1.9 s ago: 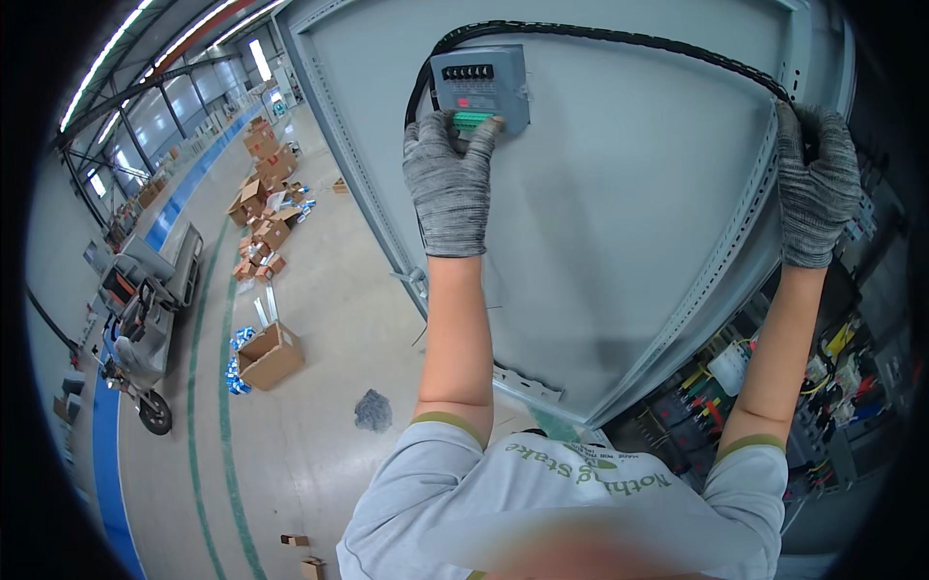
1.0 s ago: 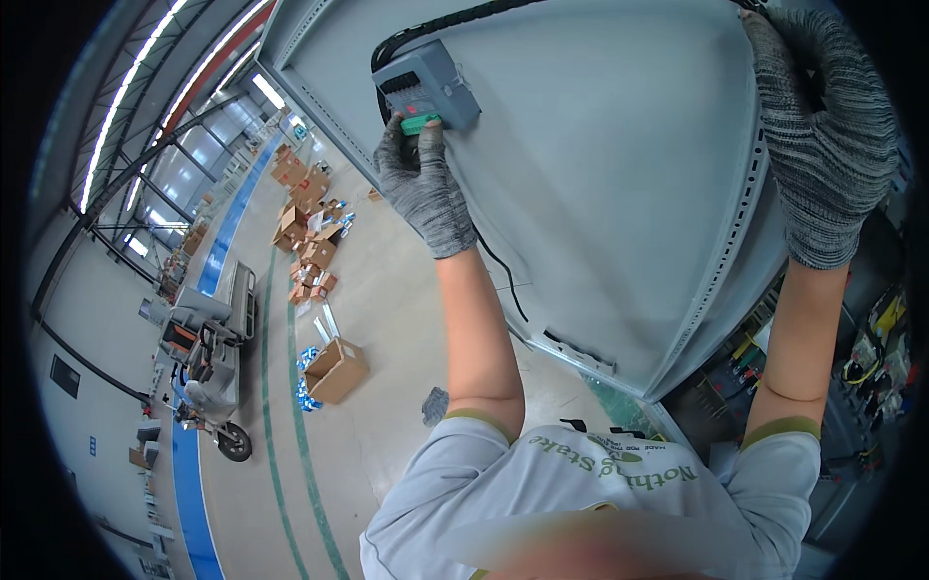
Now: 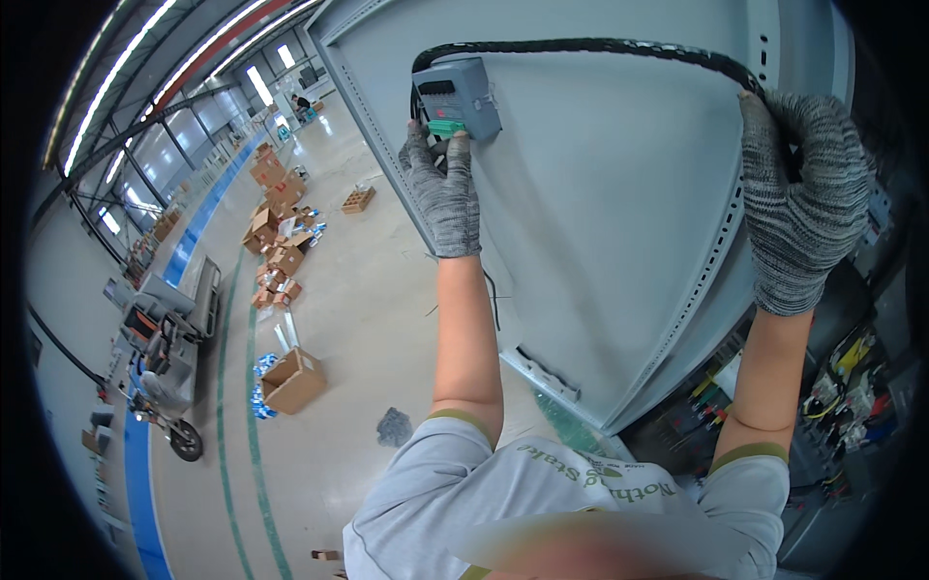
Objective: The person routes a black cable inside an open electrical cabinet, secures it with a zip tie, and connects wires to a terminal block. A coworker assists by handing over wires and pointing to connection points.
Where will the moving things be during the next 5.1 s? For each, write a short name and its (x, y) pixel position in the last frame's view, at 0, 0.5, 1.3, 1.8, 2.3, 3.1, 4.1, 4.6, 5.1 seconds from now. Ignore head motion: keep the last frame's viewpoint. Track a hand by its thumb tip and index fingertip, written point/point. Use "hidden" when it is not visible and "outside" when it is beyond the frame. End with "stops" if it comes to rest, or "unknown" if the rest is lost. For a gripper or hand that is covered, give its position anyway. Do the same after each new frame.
black spiral-wrapped cable bundle: (581, 45) (528, 50) (535, 45) (612, 30) (645, 27) (672, 31) (705, 35) (654, 24) (636, 11)
left hand: (457, 136)/(419, 123) (388, 86)/(399, 56) (689, 102)/(722, 78) (723, 82)/(737, 67) (717, 79)/(717, 70) (706, 83)/(709, 69) (716, 81)/(712, 67) (708, 80)/(711, 68) (701, 60)/(709, 46)
right hand: (756, 102)/(772, 99) (758, 93)/(773, 100) (750, 96)/(768, 104) (824, 235)/(838, 225) (802, 194)/(804, 183) (802, 157)/(807, 156) (819, 101)/(821, 99) (820, 143)/(832, 123) (804, 50)/(793, 40)

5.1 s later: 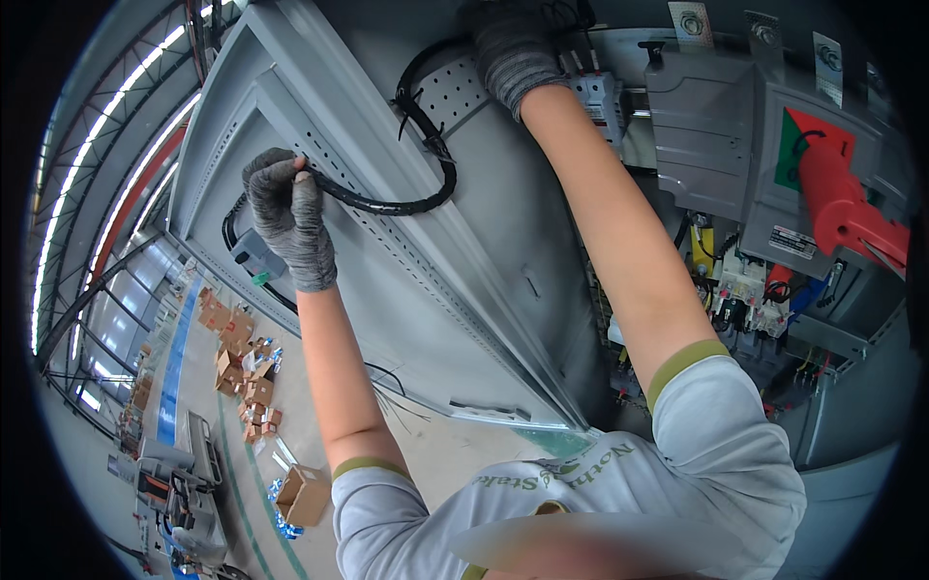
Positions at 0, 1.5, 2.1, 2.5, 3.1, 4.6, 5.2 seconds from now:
black spiral-wrapped cable bundle: (239, 203) (247, 187) (229, 191) (183, 296) hidden hidden hidden
left hand: (305, 174)/(301, 163) (316, 169)/(303, 145) (309, 173)/(300, 156) (302, 185)/(273, 165) (287, 264)/(270, 234) unknown
right hand: (478, 26)/(472, 23) (480, 388)/(444, 360) (373, 489)/(358, 455) (512, 547)/(505, 537) (469, 575)/(472, 563) unknown

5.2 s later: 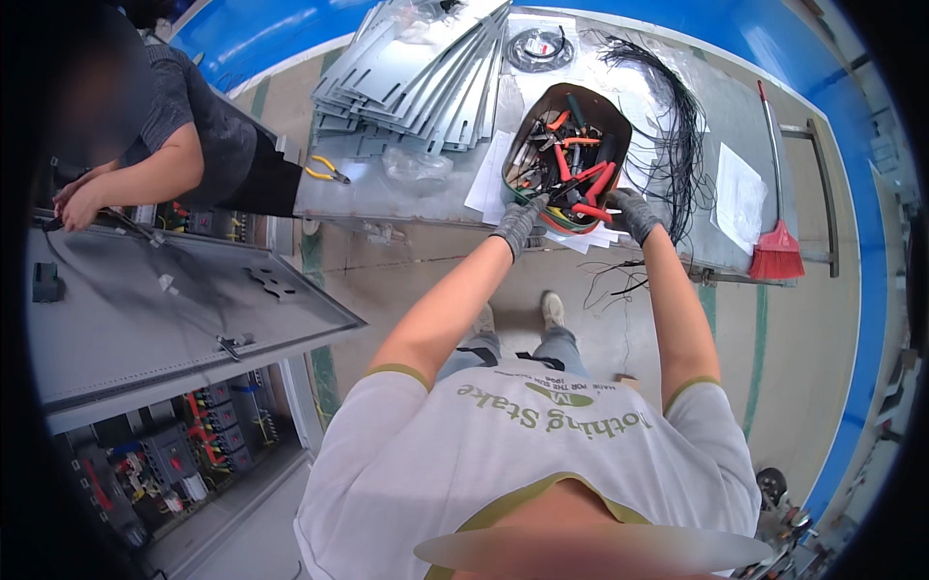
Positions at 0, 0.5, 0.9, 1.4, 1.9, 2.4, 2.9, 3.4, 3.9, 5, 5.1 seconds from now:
tool basket with pliers: (566, 157) (569, 162) (504, 263) (358, 461) (328, 462) (336, 430) (349, 407) (359, 385) (338, 423) stops
left hand: (545, 196)/(536, 200) (540, 217)/(540, 211) (516, 328)/(502, 310) (409, 463)/(404, 455) (378, 467)/(381, 462) (385, 479)/(379, 478) (387, 485)/(387, 484) (385, 476)/(384, 474) (398, 473)/(395, 473) (444, 526)/(446, 522) (443, 524)/(446, 519)
right hand: (608, 189)/(608, 193) (590, 204)/(582, 203) (560, 285)/(545, 272) (416, 421)/(407, 416) (363, 426)/(360, 421) (354, 405)/(354, 400) (362, 377)/(357, 373) (363, 361)/(367, 356) (372, 400)/(374, 401) (345, 477)/(346, 474) (339, 463)/(338, 461)

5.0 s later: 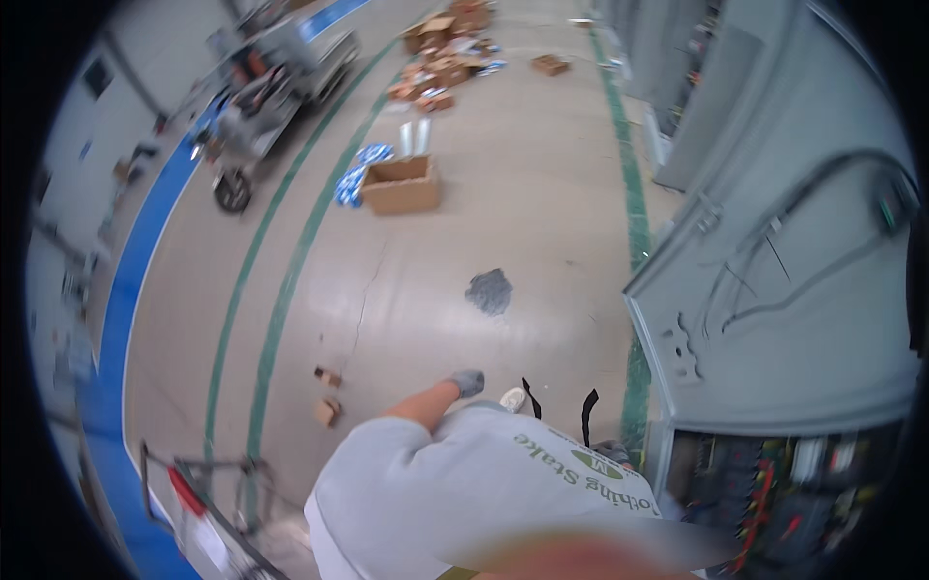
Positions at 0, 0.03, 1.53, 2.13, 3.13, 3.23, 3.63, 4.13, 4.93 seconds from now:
tool basket with pliers: (615, 454) (615, 454) (615, 454) (615, 454) (606, 475) (602, 477) (602, 476) (620, 504) (620, 504)
left hand: (487, 389)/(488, 387) (486, 394)/(486, 392) (577, 427)/(587, 422) (584, 433)/(593, 430) (585, 432)/(593, 431) (585, 433)/(592, 431) (582, 433)/(590, 428) (594, 440)/(601, 436) (767, 476)/(767, 472)
right hand: (600, 457)/(601, 454) (602, 470)/(605, 467) (601, 475)/(599, 475) (599, 460)/(607, 459) (594, 490)/(593, 494) (598, 486)/(595, 490) (598, 492)/(595, 496) (605, 496)/(602, 496) (769, 484)/(767, 482)

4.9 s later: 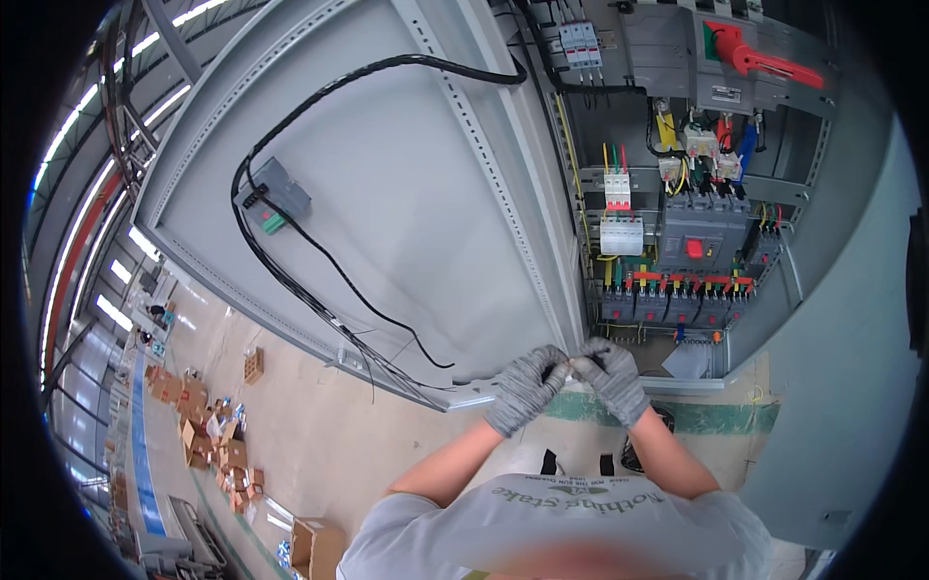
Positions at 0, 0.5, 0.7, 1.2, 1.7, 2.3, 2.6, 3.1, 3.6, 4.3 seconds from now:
black spiral-wrapped cable bundle: (341, 81) (341, 81) (341, 81) (332, 92) (346, 86) (354, 63) (359, 60) (355, 65) stops
black zip tie: (570, 362) (496, 245) (524, 108) (471, 43) (458, 32) (458, 38) (473, 36) (452, 44) (444, 40) (408, 67)
left hand: (565, 366)/(561, 363) (470, 250)/(467, 247) (378, 171)/(375, 161) (414, 74)/(410, 50) (414, 78)/(405, 59) (408, 63)/(403, 49) (420, 66)/(419, 52) (432, 66)/(419, 52) (436, 59)/(421, 47) (432, 80)/(421, 72)
right hand: (576, 360)/(576, 360) (522, 234)/(525, 230) (543, 111)/(546, 110) (504, 32)/(510, 36) (509, 24)/(511, 24) (515, 15)/(521, 18) (523, 13)/(530, 15) (485, 32)/(490, 31) (464, 37)/(472, 31) (452, 59)/(454, 53)

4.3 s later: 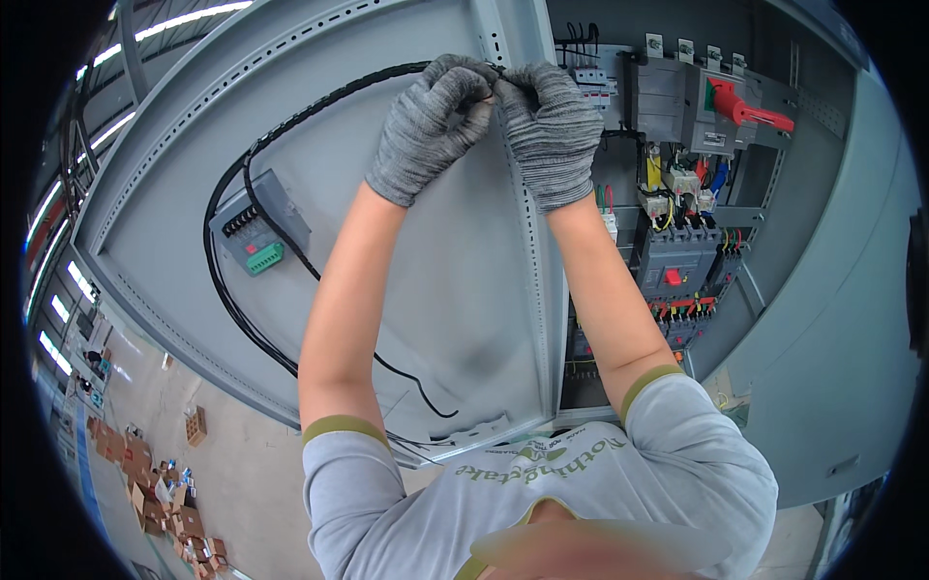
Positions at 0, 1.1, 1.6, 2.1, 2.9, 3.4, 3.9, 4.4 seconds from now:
black spiral-wrapped cable bundle: (356, 86) (360, 81) (358, 80) (364, 77) (346, 77) (370, 59) (353, 53) (364, 61)
black zip tie: (496, 78) (514, 81) (515, 79) (520, 80) (485, 86) (493, 91) (493, 91) (509, 75)
left hand: (487, 101)/(480, 90) (501, 94)/(499, 80) (502, 89)/(502, 75) (506, 89)/(509, 74) (467, 78)/(487, 55) (468, 73)/(483, 48) (446, 72)/(476, 56) (479, 93)/(486, 71)
right hand: (515, 82)/(516, 77) (537, 77)/(529, 71) (525, 84)/(521, 80) (527, 83)/(524, 80) (494, 95)/(487, 92) (551, 119)/(556, 101) (508, 102)/(519, 85) (511, 103)/(523, 100)

